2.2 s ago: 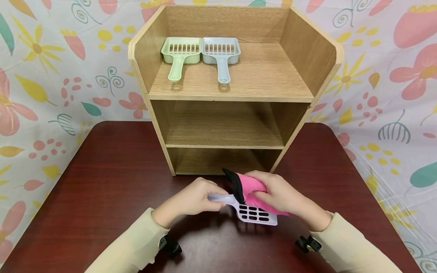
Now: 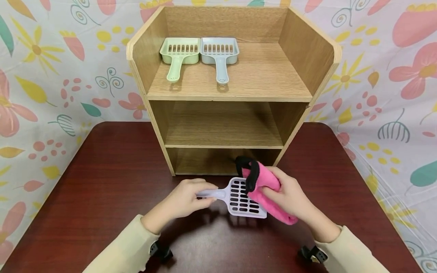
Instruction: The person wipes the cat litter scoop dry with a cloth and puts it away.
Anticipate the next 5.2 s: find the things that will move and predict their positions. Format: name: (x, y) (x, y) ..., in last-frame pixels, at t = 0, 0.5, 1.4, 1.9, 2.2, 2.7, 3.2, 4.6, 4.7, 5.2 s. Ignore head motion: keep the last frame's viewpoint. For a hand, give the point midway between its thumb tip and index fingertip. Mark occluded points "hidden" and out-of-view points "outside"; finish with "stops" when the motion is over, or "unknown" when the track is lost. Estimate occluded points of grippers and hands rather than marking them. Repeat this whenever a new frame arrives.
lavender cat litter scoop: (237, 197) (235, 192) (235, 189) (237, 180) (239, 179) (243, 176) (243, 179) (241, 187) (240, 188) (239, 193)
pink cloth with black trim: (264, 187) (265, 190) (265, 189) (263, 188) (264, 186) (263, 186) (269, 183) (273, 185) (273, 184) (273, 181)
left hand: (223, 195) (223, 192) (224, 193) (225, 187) (229, 187) (237, 191) (235, 193) (232, 196) (230, 195) (229, 198)

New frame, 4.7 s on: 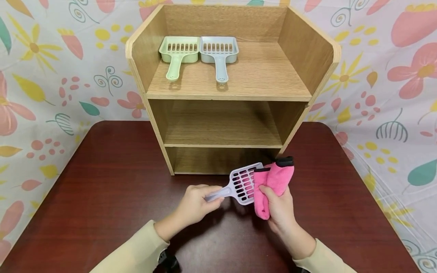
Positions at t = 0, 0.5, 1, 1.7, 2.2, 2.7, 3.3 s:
lavender cat litter scoop: (239, 187) (238, 192) (238, 189) (237, 191) (240, 194) (224, 194) (230, 196)
pink cloth with black trim: (272, 184) (272, 180) (273, 179) (271, 185) (271, 179) (253, 190) (258, 195)
right hand: (271, 181) (272, 181) (271, 180) (271, 185) (278, 184) (259, 200) (259, 203)

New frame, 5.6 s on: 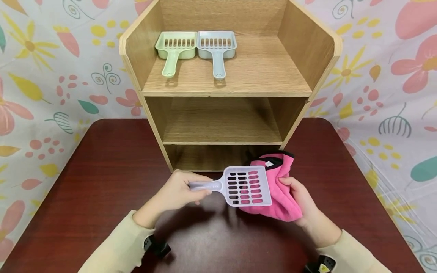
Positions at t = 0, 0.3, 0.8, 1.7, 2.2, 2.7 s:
pink cloth with black trim: (274, 190) (267, 193) (260, 194) (270, 198) (266, 194) (263, 198)
right hand: (279, 178) (270, 172) (262, 183) (273, 170) (264, 173) (264, 180)

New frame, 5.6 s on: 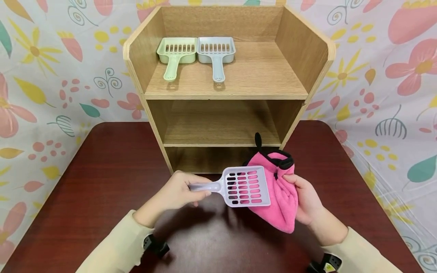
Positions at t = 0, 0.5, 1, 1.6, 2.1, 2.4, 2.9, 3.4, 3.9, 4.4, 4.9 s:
lavender cat litter scoop: (236, 187) (238, 173) (248, 147) (255, 99) (249, 80) (257, 74) (262, 70) (263, 67) (258, 59) stops
pink cloth with black trim: (273, 191) (274, 196) (269, 199) (270, 201) (269, 203) (269, 203) (268, 202) (267, 202) (270, 204) (275, 207) (281, 206)
left hand: (218, 191) (218, 178) (221, 152) (229, 111) (234, 95) (245, 87) (273, 101) (280, 101) (283, 91) (282, 88) (279, 83)
right hand: (284, 174) (289, 177) (286, 178) (288, 174) (285, 178) (285, 177) (284, 177) (284, 177) (286, 183) (287, 186) (301, 182)

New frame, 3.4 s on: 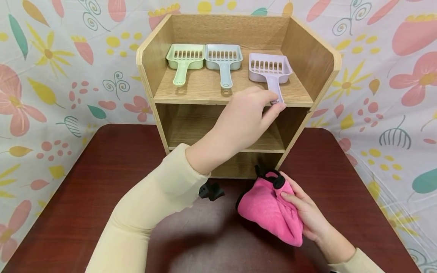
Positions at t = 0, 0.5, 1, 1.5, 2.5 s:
lavender cat litter scoop: (270, 74) (266, 67) (265, 65) (264, 64) (262, 60)
pink cloth with black trim: (270, 208) (273, 209) (278, 212) (284, 212) (289, 214)
left hand: (287, 108) (289, 98) (288, 95) (286, 90) (275, 87)
right hand: (288, 183) (289, 189) (291, 192) (304, 188) (317, 195)

